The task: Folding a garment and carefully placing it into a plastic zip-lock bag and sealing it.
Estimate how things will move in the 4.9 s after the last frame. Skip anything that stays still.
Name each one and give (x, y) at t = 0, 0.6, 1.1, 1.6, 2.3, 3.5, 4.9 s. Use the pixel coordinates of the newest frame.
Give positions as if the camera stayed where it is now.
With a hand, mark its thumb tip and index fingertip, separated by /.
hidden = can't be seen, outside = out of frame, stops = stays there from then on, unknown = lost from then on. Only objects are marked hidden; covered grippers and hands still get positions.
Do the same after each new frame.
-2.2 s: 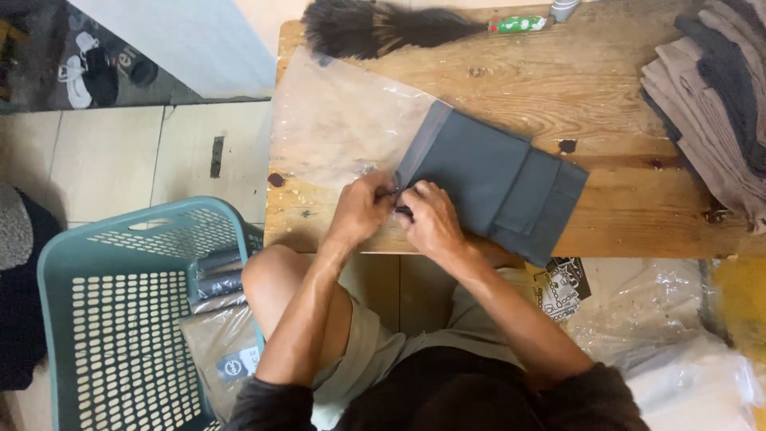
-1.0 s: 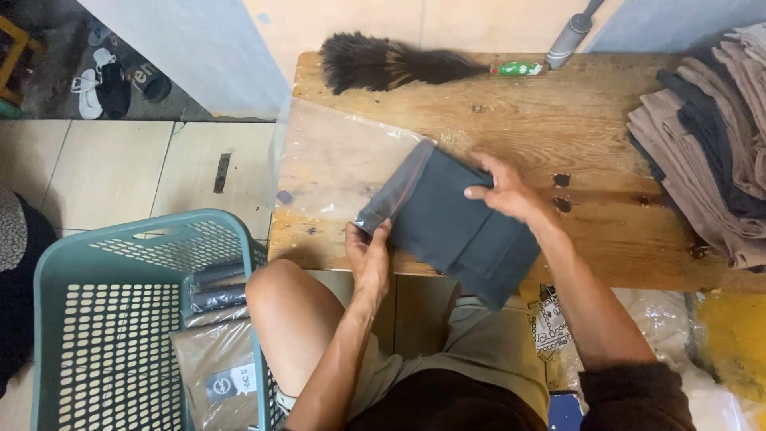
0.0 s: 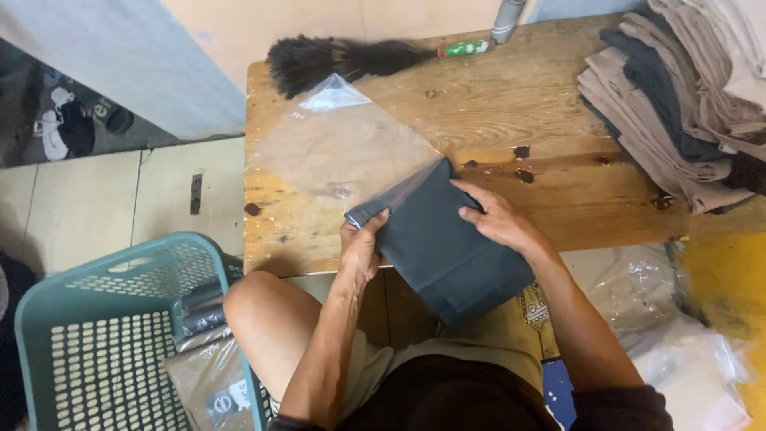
folded dark gray garment: (438, 242) (430, 232) (429, 230) (428, 225) (436, 219) (424, 206) (378, 185)
clear zip-lock bag: (347, 148) (331, 146) (329, 144) (332, 146) (342, 147) (340, 159) (343, 173)
left hand: (390, 211)/(383, 209) (380, 203)/(373, 200) (378, 203)/(371, 200) (382, 208)/(373, 202) (387, 213)/(376, 203) (392, 219)/(383, 212) (406, 217)/(400, 215)
right hand: (460, 211)/(452, 184) (437, 173)/(422, 143) (436, 172)/(426, 148) (433, 164)/(420, 140) (462, 183)/(477, 158) (456, 228)/(468, 226) (418, 200)/(426, 191)

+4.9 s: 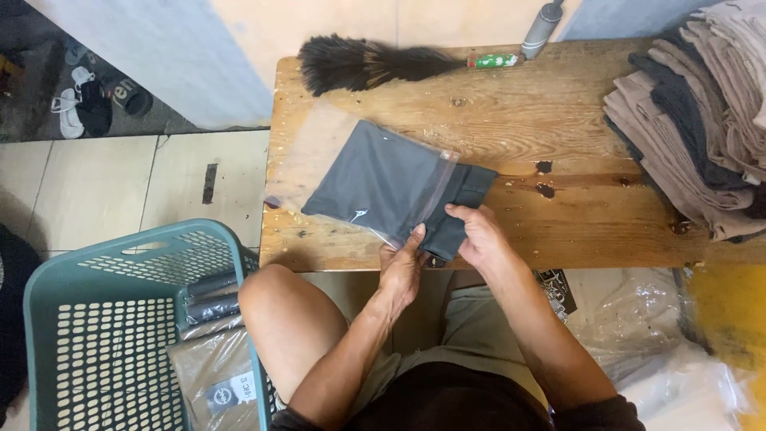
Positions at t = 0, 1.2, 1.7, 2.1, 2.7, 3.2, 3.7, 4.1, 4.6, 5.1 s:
folded dark gray garment: (401, 189) (413, 188) (400, 185) (386, 175) (387, 181) (406, 176) (427, 154) stops
clear zip-lock bag: (369, 175) (400, 185) (398, 185) (387, 182) (391, 188) (407, 183) (423, 160) stops
left hand: (428, 223)/(421, 221) (457, 272)/(457, 258) (407, 277)/(404, 276) (393, 287)/(393, 277) (412, 292)/(399, 286) (406, 253)/(390, 229) (401, 223)/(392, 198) (393, 143)/(374, 111) (404, 158)/(380, 129) (401, 227)/(377, 177)
right hand: (439, 208)/(446, 199) (456, 213)/(462, 210) (434, 230)/(441, 229) (418, 218)/(428, 220) (501, 216)/(509, 209) (491, 217)/(498, 202) (485, 215)/(495, 203) (459, 221)/(476, 189) (458, 220)/(475, 190) (462, 195)/(483, 160)

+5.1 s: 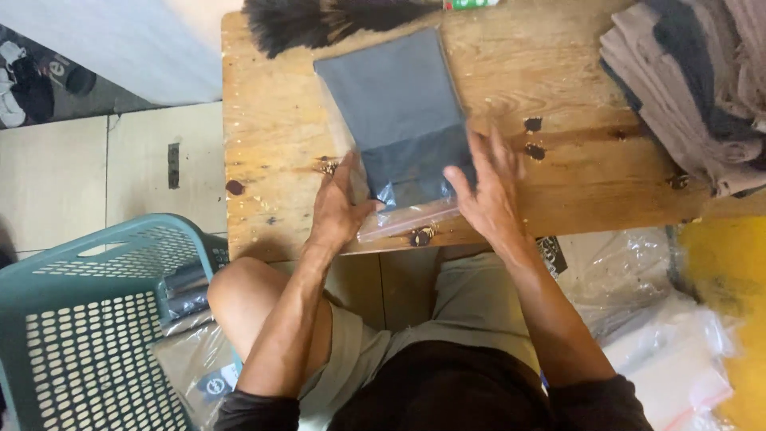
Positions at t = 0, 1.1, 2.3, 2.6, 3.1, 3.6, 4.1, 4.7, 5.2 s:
folded dark gray garment: (399, 120) (395, 124) (402, 123) (408, 143) (412, 147) (407, 159) stops
clear zip-lock bag: (395, 129) (391, 133) (398, 131) (405, 152) (407, 156) (404, 166) stops
left hand: (381, 206)/(350, 151) (367, 212)/(356, 141) (368, 233)/(334, 167) (361, 251)/(328, 205) (389, 242)/(353, 258) (399, 252)/(378, 255) (439, 255)/(424, 257) (459, 252)/(446, 251) (463, 254)/(453, 253)
right hand: (444, 167)/(466, 124) (370, 87)/(396, 50) (461, 198)/(466, 166) (465, 230)/(466, 204) (493, 240)/(492, 246) (481, 250)/(482, 254) (483, 250)/(480, 254) (488, 247)/(495, 245) (482, 246)/(494, 243)

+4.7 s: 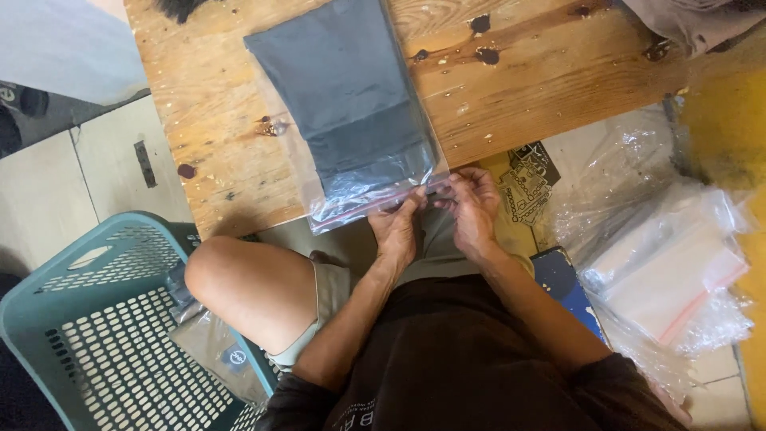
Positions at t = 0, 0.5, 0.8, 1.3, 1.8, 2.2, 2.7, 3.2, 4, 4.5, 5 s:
folded dark gray garment: (349, 102) (346, 97) (345, 96) (332, 84) (318, 40) (320, 39) (323, 39) (316, 39) (318, 45) stops
clear zip-lock bag: (348, 109) (344, 106) (342, 106) (331, 98) (316, 52) (318, 51) (322, 51) (316, 52) (317, 58) stops
left hand: (427, 187)/(414, 188) (427, 187)/(417, 189) (421, 189)/(411, 189) (411, 178)/(408, 182) (373, 177)/(357, 136) (393, 199)/(360, 149) (422, 171)/(403, 126) (431, 165)/(416, 128) (432, 158)/(415, 140) (429, 169)/(407, 140) (432, 171)/(405, 137)
right hand: (452, 175)/(460, 172) (446, 175)/(459, 169) (411, 178)/(427, 146) (382, 165)/(373, 133) (396, 153)/(391, 118) (401, 160)/(404, 123) (445, 111)/(444, 108) (424, 118)/(439, 97) (426, 122)/(438, 108) (424, 134)/(441, 118) (415, 137)/(435, 99)

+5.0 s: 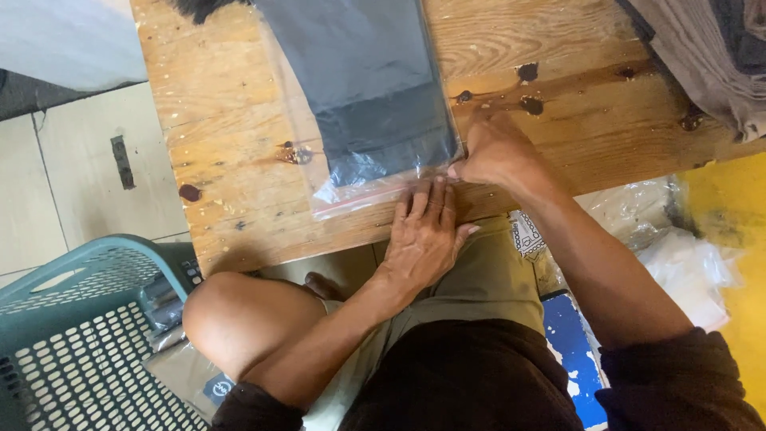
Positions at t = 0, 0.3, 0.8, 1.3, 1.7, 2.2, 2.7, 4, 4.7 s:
left hand: (477, 226)/(451, 187) (471, 221)/(445, 184) (478, 230)/(450, 190) (484, 241)/(451, 198) (487, 243)/(451, 196) (482, 245)/(446, 211) (488, 250)/(457, 213) (448, 247)/(420, 201) (372, 254)/(331, 225)
right hand: (454, 183)/(475, 144) (481, 180)/(474, 159) (466, 176)/(472, 154) (449, 184)/(468, 152) (447, 182)/(469, 147) (470, 179)/(478, 147) (471, 176)/(480, 158) (443, 185)/(443, 181) (419, 173)/(420, 164)

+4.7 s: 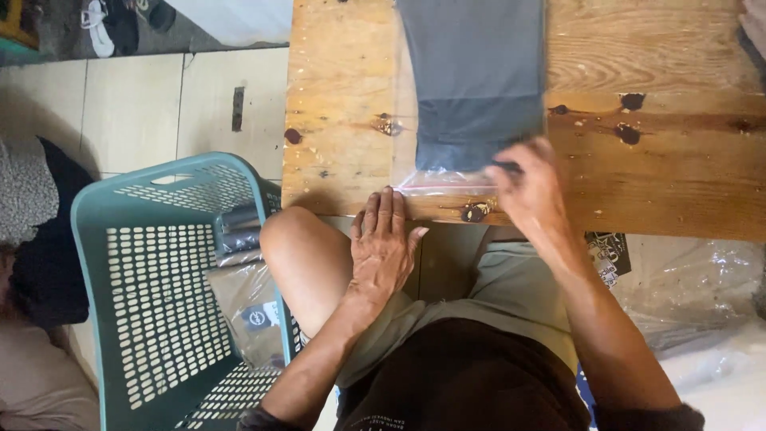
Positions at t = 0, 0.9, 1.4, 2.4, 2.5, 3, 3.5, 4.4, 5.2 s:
folded dark gray garment: (476, 77) (472, 80) (474, 82) (472, 80) (472, 80) (472, 81) (470, 81) (470, 84) (472, 91)
left hand: (427, 230)/(398, 194) (423, 231)/(394, 195) (422, 226)/(395, 195) (417, 222)/(398, 195) (417, 222)/(401, 187) (424, 222)/(409, 184) (423, 222)/(415, 185) (434, 226)/(431, 188) (439, 227)/(439, 190)
right hand: (491, 169)/(495, 162) (394, 187)/(401, 174) (406, 182)/(409, 172) (419, 188)/(423, 151) (421, 186)/(425, 149) (428, 187)/(432, 160) (428, 188)/(434, 153) (442, 186)/(441, 156) (451, 192)/(454, 148)

